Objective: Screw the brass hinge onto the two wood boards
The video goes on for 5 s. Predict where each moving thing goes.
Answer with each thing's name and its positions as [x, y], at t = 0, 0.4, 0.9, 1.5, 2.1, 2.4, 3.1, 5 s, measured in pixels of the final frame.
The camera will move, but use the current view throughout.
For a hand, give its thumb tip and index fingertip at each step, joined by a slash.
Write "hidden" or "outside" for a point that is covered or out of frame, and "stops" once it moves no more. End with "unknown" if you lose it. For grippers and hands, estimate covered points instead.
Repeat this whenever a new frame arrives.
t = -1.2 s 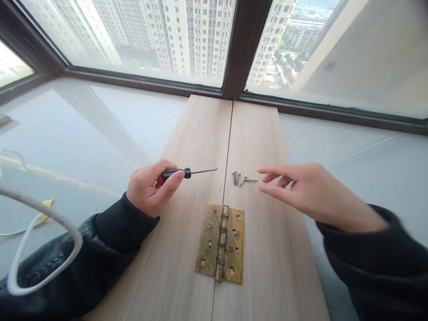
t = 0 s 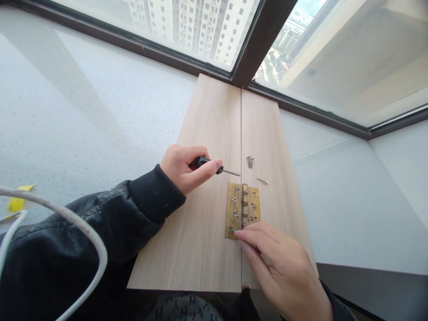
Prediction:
right hand: [248, 234]/[234, 237] [246, 235]/[233, 237] [244, 226]/[232, 229] [239, 225]/[241, 222] [238, 229]/[242, 229] [241, 228]/[238, 232] [238, 227]/[241, 231] unknown

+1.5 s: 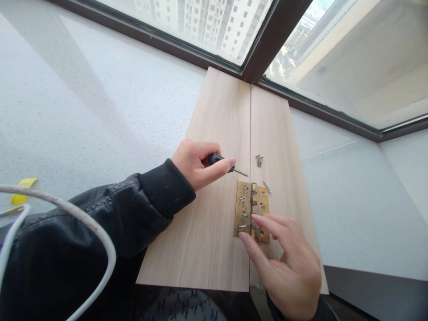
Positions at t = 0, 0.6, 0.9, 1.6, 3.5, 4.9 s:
left hand: [230, 159]/[214, 172] [232, 160]/[213, 172] [232, 160]/[213, 171] [232, 160]/[212, 171] [232, 161]/[213, 172] [256, 184]/[226, 192]
right hand: [248, 225]/[250, 221] [246, 229]/[251, 228] stops

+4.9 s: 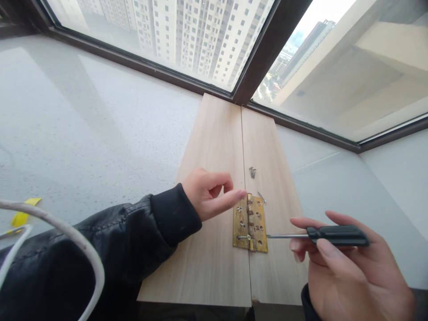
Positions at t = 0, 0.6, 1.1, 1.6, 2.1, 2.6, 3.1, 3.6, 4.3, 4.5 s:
black-handled screwdriver: hidden [291, 237] [288, 238] [294, 247] [291, 245] [290, 243] [288, 242] [280, 243] [280, 246] [282, 253]
left hand: [249, 194]/[223, 204] [236, 191]/[220, 203] stops

